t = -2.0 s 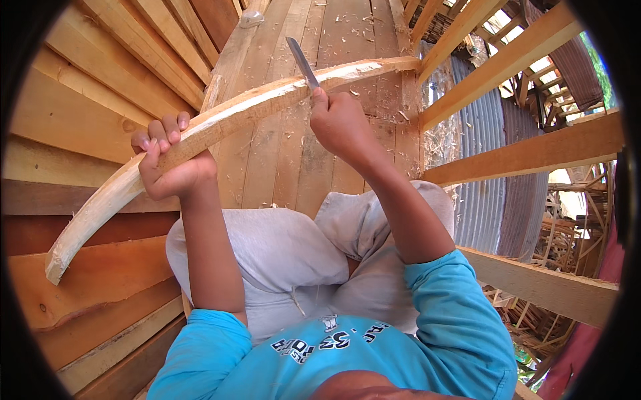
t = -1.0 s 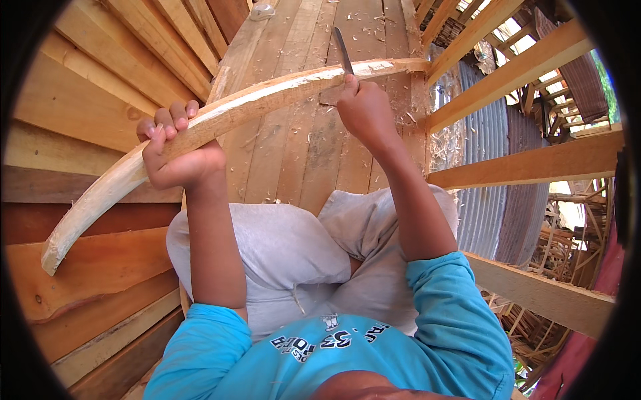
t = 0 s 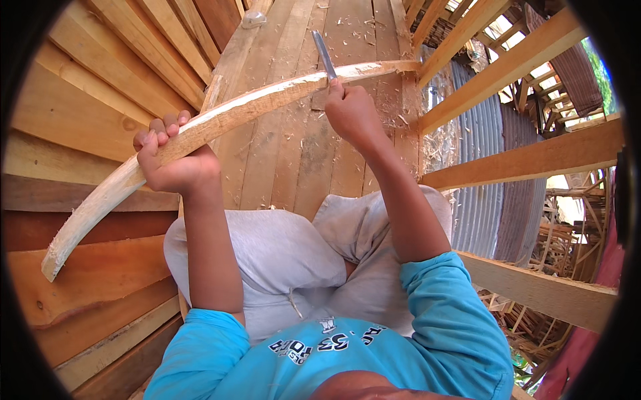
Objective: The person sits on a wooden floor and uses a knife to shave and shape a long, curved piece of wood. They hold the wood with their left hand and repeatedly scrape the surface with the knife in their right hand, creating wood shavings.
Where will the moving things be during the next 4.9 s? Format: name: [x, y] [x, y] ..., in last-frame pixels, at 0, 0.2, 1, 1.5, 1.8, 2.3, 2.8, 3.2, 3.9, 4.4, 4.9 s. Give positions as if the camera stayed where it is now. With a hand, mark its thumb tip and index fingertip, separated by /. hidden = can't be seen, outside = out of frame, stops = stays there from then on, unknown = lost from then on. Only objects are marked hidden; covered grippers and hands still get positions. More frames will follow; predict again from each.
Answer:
long curved piece of wood: [228, 113] [232, 112] [230, 112] [233, 113] [232, 113] [233, 113] [227, 112] [227, 129] [246, 131] [260, 125] [267, 124]
knife with dark handle: [330, 72] [361, 70] [344, 71] [342, 74] [337, 72] [330, 68] [311, 78] [299, 96] [329, 91] [325, 84] [337, 74]
left hand: [150, 135]/[154, 146] [152, 139]/[154, 149] [155, 139]/[153, 149] [156, 141]/[154, 152] [155, 140]/[152, 150] [156, 141]/[153, 152] [149, 131]/[151, 144] [173, 149]/[156, 153] [210, 142]/[188, 137] [235, 138]/[211, 136] [239, 132]/[216, 130]
right hand: [340, 79]/[345, 109] [359, 77]/[359, 100] [353, 80]/[353, 103] [357, 76]/[358, 101] [344, 73]/[345, 103] [333, 76]/[337, 106] [325, 91]/[328, 100] [323, 97]/[326, 139] [358, 91]/[355, 111] [353, 94]/[349, 118] [360, 82]/[355, 106]

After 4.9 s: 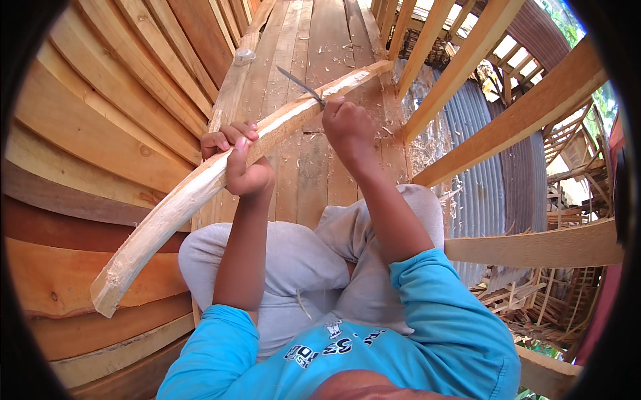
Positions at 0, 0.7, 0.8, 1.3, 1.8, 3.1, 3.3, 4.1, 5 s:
long curved piece of wood: [260, 137] [252, 141] [257, 136] [252, 139] [253, 137] [254, 136] [254, 135] [250, 132] [247, 131]
knife with dark handle: [316, 96] [311, 101] [314, 95] [311, 107] [306, 98] [313, 89] [314, 91] [376, 65] [376, 89]
left hand: [240, 145]/[222, 145] [234, 147]/[217, 146] [237, 144]/[219, 144] [229, 150]/[211, 151] [227, 150]/[210, 151] [226, 150]/[209, 152] [229, 151]/[211, 151] [216, 148]/[200, 150] [212, 147]/[196, 150]
right hand: [335, 100]/[335, 121] [326, 105]/[330, 126] [332, 102]/[334, 123] [319, 102]/[323, 131] [312, 104]/[322, 124] [317, 91]/[332, 118] [319, 94]/[340, 117] [390, 64]/[386, 94] [389, 93]/[390, 114]

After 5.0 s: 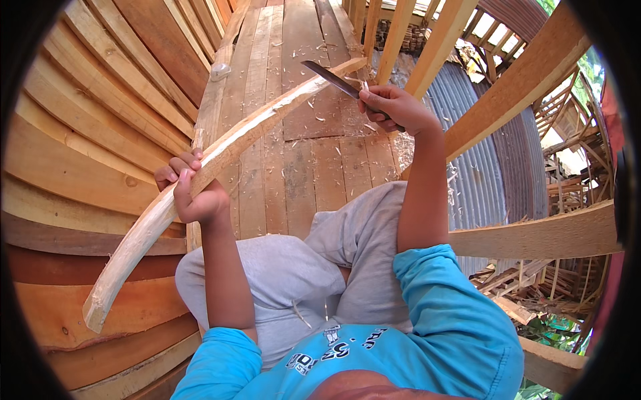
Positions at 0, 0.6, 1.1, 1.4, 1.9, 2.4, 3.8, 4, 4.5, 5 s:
knife with dark handle: [349, 89] [377, 57] [291, 109] [279, 113] [273, 118] [275, 118] [263, 134] [277, 115] [287, 107] [288, 108]
right hand: [362, 91]/[367, 113] [383, 58]/[369, 72] [302, 106]/[307, 132] [298, 111]/[303, 127] [291, 113]/[294, 131] [290, 116]/[294, 137] [291, 121]/[297, 139] [296, 113]/[300, 131] [304, 107]/[307, 123] [309, 101]/[312, 117]

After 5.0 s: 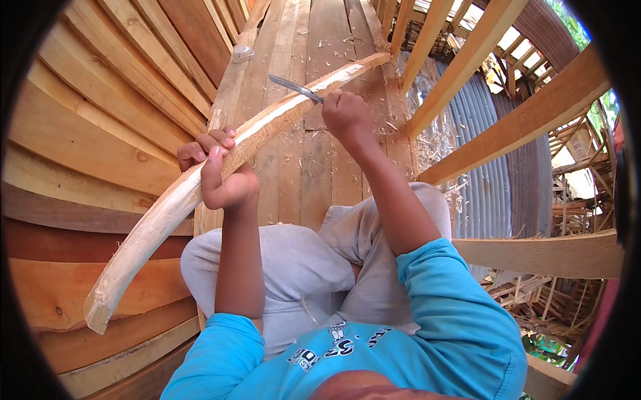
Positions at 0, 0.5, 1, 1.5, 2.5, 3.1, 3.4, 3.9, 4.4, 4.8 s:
long curved piece of wood: [245, 138] [240, 136] [235, 135] [229, 136] [236, 144] [244, 140] [240, 135] [228, 136] stops
knife with dark handle: [314, 96] [309, 93] [314, 91] [322, 88] [302, 113] [321, 97] [319, 87] [357, 50] [334, 102] [320, 91]
left hand: [218, 151]/[202, 155] [211, 150]/[195, 151] [211, 147]/[195, 148] [203, 154]/[185, 153] [200, 163]/[184, 163] [220, 148]/[202, 149] [223, 139]/[206, 142] [213, 144]/[195, 149] [198, 158]/[183, 160] [190, 162]/[176, 162]
right hand: [337, 92]/[337, 108] [333, 89]/[337, 108] [336, 83]/[343, 101] [342, 74]/[354, 93] [327, 105]/[329, 132] [345, 93]/[351, 111] [340, 75]/[354, 91] [361, 54]/[369, 68] [347, 104]/[345, 126] [331, 91]/[335, 113]

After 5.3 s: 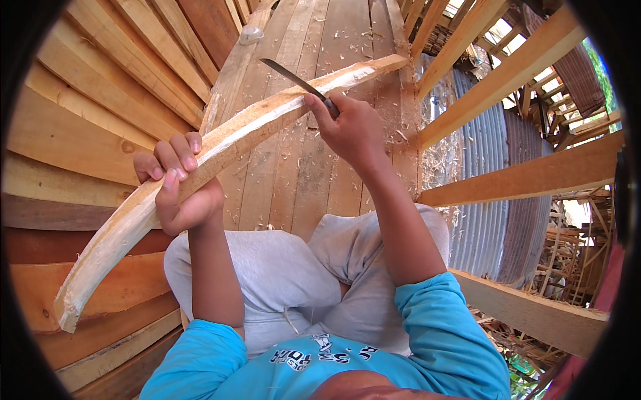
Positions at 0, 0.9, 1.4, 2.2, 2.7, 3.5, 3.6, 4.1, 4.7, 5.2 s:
long curved piece of wood: [220, 145] [222, 149] [220, 148] [218, 153] [210, 147] [215, 146] [216, 144] [204, 140] [219, 141] [274, 135]
knife with dark handle: [316, 93] [316, 92] [319, 85] [325, 97] [363, 84] [311, 102] [333, 93] [318, 87] [364, 78] [389, 75]
left hand: [174, 177]/[156, 174] [180, 181]/[161, 177] [182, 178]/[163, 175] [189, 184]/[167, 178] [173, 171]/[159, 168] [178, 173]/[161, 169] [181, 172]/[164, 168] [175, 167]/[154, 142] [211, 166]/[180, 154] [285, 159]/[252, 146]
right hand: [309, 99]/[334, 119] [320, 89]/[346, 125] [322, 90]/[346, 127] [330, 96]/[351, 135] [370, 90]/[390, 127] [326, 95]/[332, 127] [344, 88]/[343, 120] [324, 104]/[326, 112] [336, 88]/[338, 108] [355, 90]/[360, 103]

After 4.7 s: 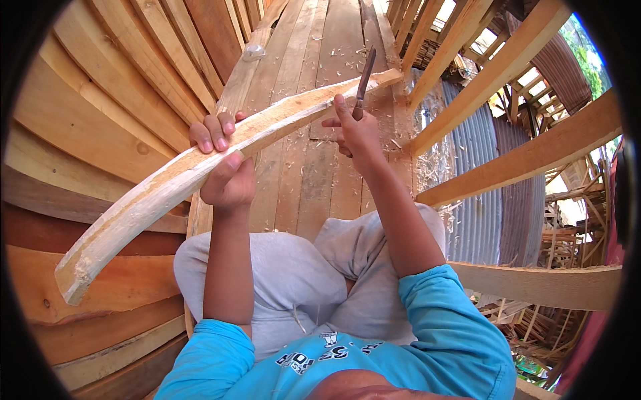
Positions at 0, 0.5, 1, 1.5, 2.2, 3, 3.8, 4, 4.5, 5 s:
long curved piece of wood: [244, 137] [286, 139] [288, 142] [295, 149] [292, 148] [259, 154] [254, 177] [254, 187] [261, 180] [262, 186]
knife with dark handle: [362, 90] [383, 87] [381, 84] [391, 87] [391, 92] [390, 90] [321, 128] [325, 130] [307, 164] [286, 169]
left hand: [236, 158]/[207, 147] [299, 155]/[271, 144] [305, 159]/[278, 147] [324, 165]/[292, 149] [319, 163]/[287, 148] [231, 167]/[277, 156] [230, 173]/[274, 175] [239, 180]/[281, 179] [234, 186]/[280, 184] [238, 178]/[275, 183]
right hand: [338, 99]/[339, 117] [354, 101]/[358, 113] [352, 97]/[358, 109] [360, 98]/[364, 110] [362, 101]/[367, 114] [356, 98]/[360, 106] [336, 139]/[337, 133] [334, 148]/[338, 146] [328, 152]/[334, 173] [321, 153]/[331, 174]

